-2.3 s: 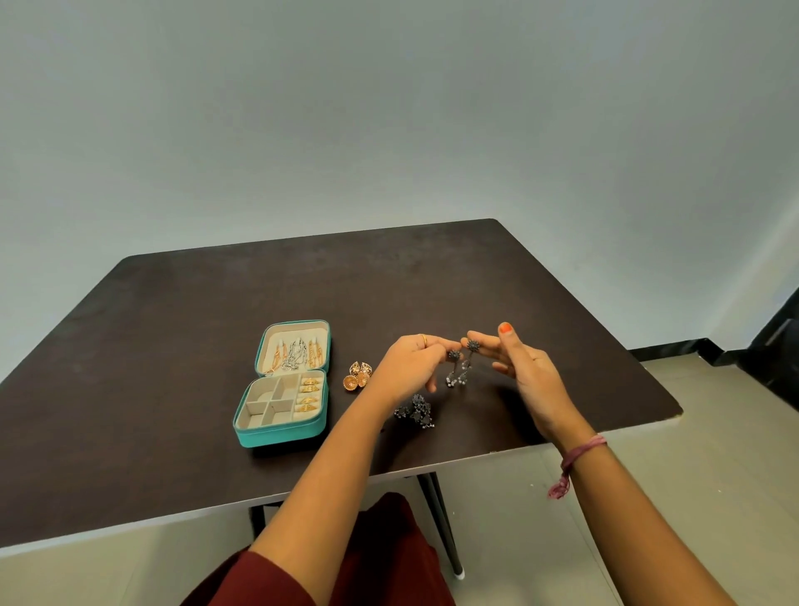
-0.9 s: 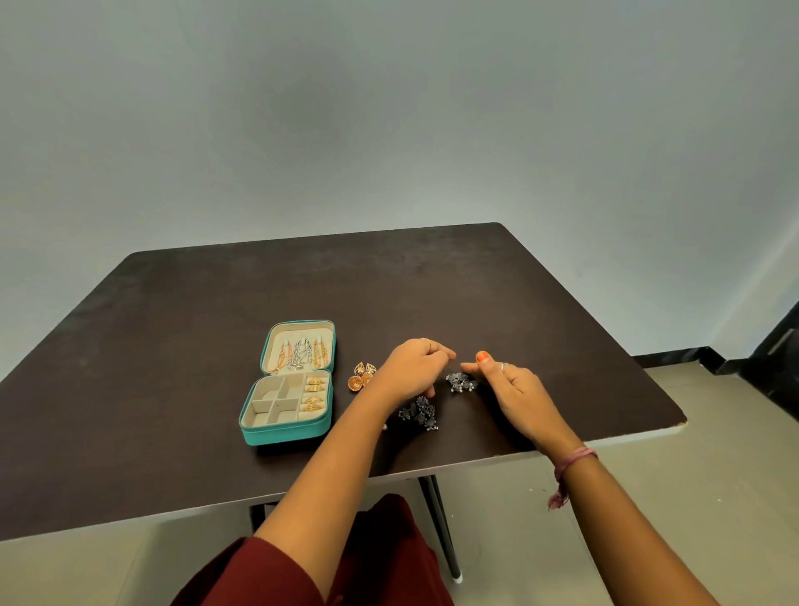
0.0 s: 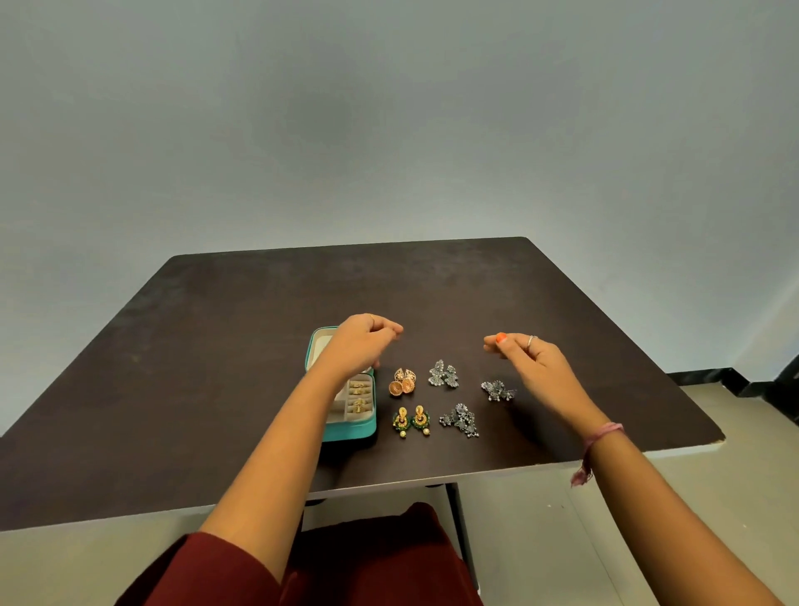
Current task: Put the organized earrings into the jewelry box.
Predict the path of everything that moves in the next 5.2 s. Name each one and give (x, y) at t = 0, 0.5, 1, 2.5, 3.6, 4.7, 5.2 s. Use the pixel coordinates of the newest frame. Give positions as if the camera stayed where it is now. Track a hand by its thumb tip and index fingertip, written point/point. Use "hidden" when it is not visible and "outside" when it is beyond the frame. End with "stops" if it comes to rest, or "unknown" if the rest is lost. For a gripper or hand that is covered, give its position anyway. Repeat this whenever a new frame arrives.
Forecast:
rose-gold jhumka earring: (397, 384) (397, 384) (396, 385) (340, 328) (296, 420) (307, 431) (308, 432)
rose-gold jhumka earring: (408, 381) (408, 381) (406, 382) (367, 321) (322, 384) (328, 393) (319, 396)
left hand: (390, 328)/(405, 328) (386, 352)/(392, 358) (395, 367)/(400, 364) (337, 320)/(345, 306) (295, 406)/(298, 393) (302, 418)/(310, 413) (299, 414)/(300, 416)
right hand: (500, 337)/(483, 342) (424, 362)/(421, 368) (409, 367)/(418, 376) (379, 307)/(373, 314) (334, 372)/(330, 379) (337, 379)/(337, 387) (328, 385)/(336, 378)

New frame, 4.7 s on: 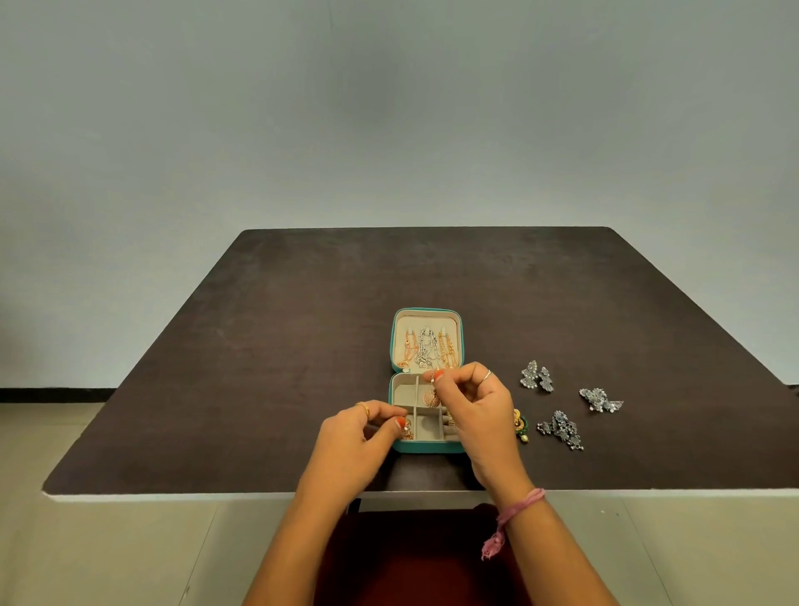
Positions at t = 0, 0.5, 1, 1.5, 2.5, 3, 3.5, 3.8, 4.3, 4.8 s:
rose-gold jhumka earring: (432, 391) (422, 394) (408, 409) (406, 425) (397, 427) (402, 424) stops
left hand: (400, 414)/(409, 409) (396, 409)/(397, 412) (396, 417)/(399, 411) (391, 427)/(402, 420) (393, 426)/(414, 404) (382, 416)/(404, 409) (373, 420)/(403, 410) (370, 412)/(387, 395) (445, 379)/(451, 376) (497, 399)/(491, 387)
right hand: (437, 377)/(438, 385) (428, 382)/(435, 375) (410, 405)/(407, 389) (408, 419)/(400, 402) (402, 426)/(406, 428) (406, 431)/(412, 426) (418, 433)/(411, 426) (436, 426)/(418, 421) (527, 391)/(518, 381) (508, 403)/(505, 393)

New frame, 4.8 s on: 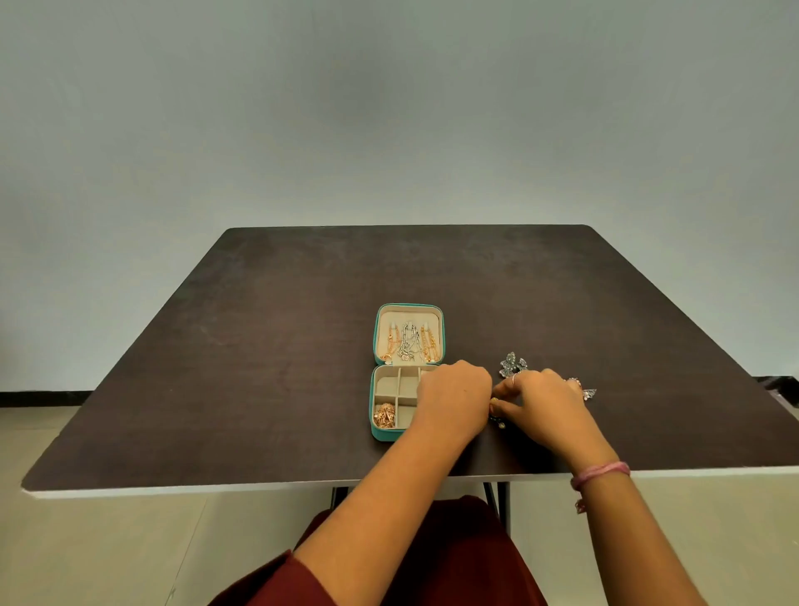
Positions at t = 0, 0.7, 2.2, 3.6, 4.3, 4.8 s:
green and gold earring: hidden hidden (402, 370) (413, 415) (409, 417) (407, 418)
green and gold earring: (498, 416) (499, 405) (446, 356) (435, 389) (433, 389) (411, 408)
left hand: (476, 389)/(471, 378) (467, 413)/(477, 381) (385, 379)/(410, 346) (407, 401)/(413, 383) (398, 391)/(405, 387) (368, 380)/(374, 368)
right hand: (487, 393)/(485, 384) (489, 399)/(490, 390) (452, 359)/(443, 333) (439, 391)/(433, 367) (439, 391)/(432, 368) (416, 405)/(404, 384)

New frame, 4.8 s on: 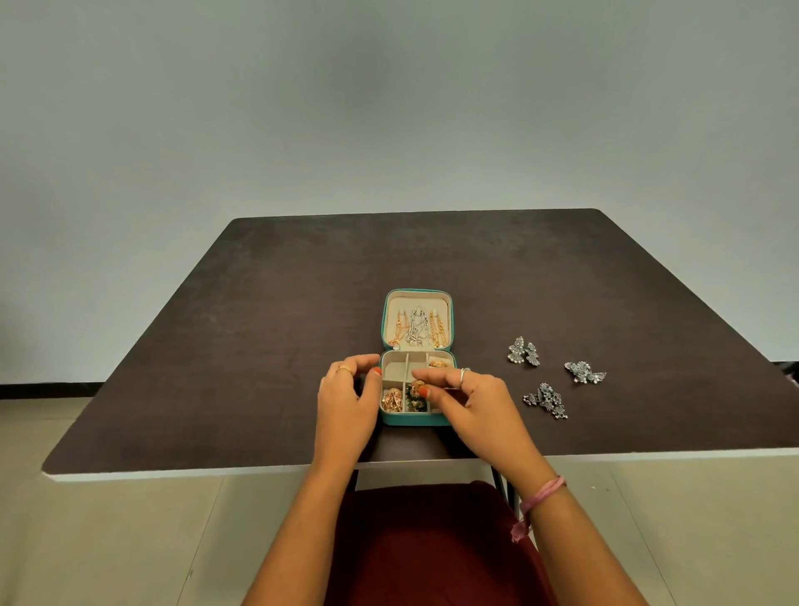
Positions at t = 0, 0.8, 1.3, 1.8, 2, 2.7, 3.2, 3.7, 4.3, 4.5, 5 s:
long dark oxidized dangling earring: (553, 401) (553, 401) (553, 401) (553, 401) (553, 401) (553, 401) (553, 401) (555, 398) (557, 356) (541, 334) (518, 331)
left hand: (375, 365)/(382, 353) (372, 369)/(379, 360) (372, 369)/(378, 361) (370, 363)/(375, 360) (366, 354)/(372, 354) (488, 324)/(485, 308) (550, 373)/(540, 366) (551, 366)/(543, 382) (548, 322)/(558, 320) (538, 312)/(542, 310) (514, 306)/(522, 311)
right hand: (424, 388)/(412, 368) (420, 390)/(407, 375) (418, 387)/(407, 377) (448, 377)/(436, 365) (474, 376)/(461, 367) (567, 374)/(559, 365) (567, 387)/(560, 379) (571, 388)/(564, 378) (565, 382)/(558, 371) (544, 389)/(534, 376) (536, 384)/(533, 389)

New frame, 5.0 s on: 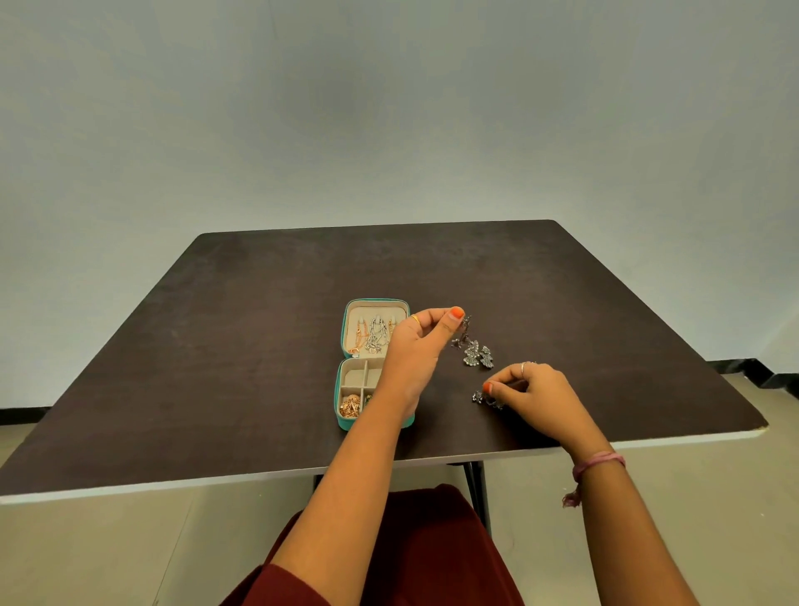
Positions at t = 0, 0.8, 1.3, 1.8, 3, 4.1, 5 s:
long dark oxidized dangling earring: (462, 332) (437, 326) (439, 338) (447, 323) (421, 306) (412, 307) (373, 315)
long dark oxidized dangling earring: (487, 399) (467, 349) (467, 345) (468, 335) (454, 314) (450, 314) (420, 312)
left hand: (459, 310)/(466, 315) (441, 302)/(451, 308) (446, 302)/(454, 307) (452, 308)/(453, 292) (436, 297)/(426, 272) (412, 287)/(421, 275) (353, 288)/(380, 286)
right hand: (487, 384)/(484, 389) (483, 325)/(469, 317) (456, 315)/(449, 303) (460, 312)/(451, 296) (473, 298)/(462, 281) (457, 293)/(450, 285) (460, 266)/(413, 288)

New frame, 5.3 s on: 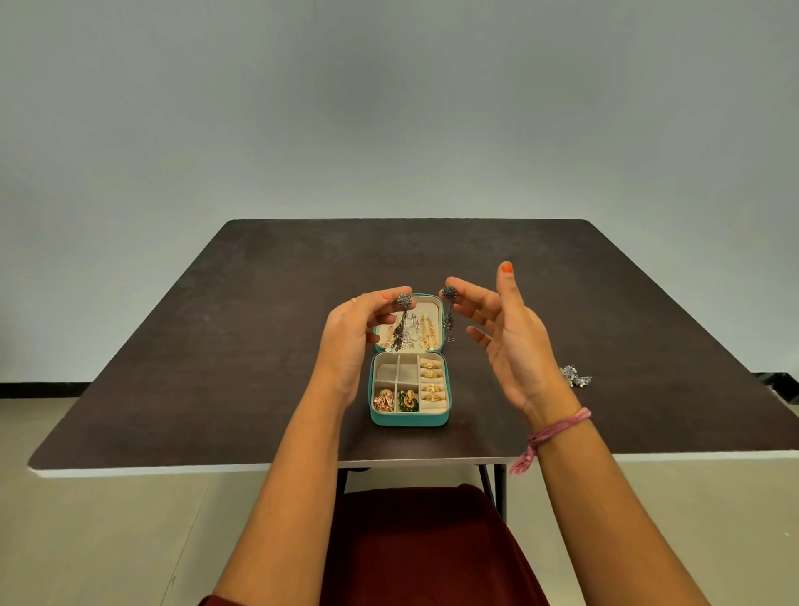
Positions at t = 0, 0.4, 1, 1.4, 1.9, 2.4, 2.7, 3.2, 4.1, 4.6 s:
long dark oxidized dangling earring: (402, 320) (386, 337) (383, 369) stops
long dark oxidized dangling earring: (448, 310) (433, 320) (418, 326) (407, 345) (386, 360) (383, 366) stops
left hand: (385, 293)/(413, 291) (375, 311)/(399, 305) (383, 349)/(384, 343) (382, 352)/(383, 353) (354, 343)/(357, 342) (350, 342)/(353, 340) (350, 342)/(353, 340) (349, 343)/(351, 340) (485, 319)/(492, 308) (509, 344)/(500, 329)
right hand: (498, 266)/(444, 287) (478, 277)/(428, 293) (434, 300)/(414, 300) (404, 324)/(399, 314) (385, 339)/(377, 332) (379, 346)/(377, 350) (381, 347)/(378, 353) (418, 338)/(410, 343) (521, 346)/(521, 338) (514, 349)/(510, 342)

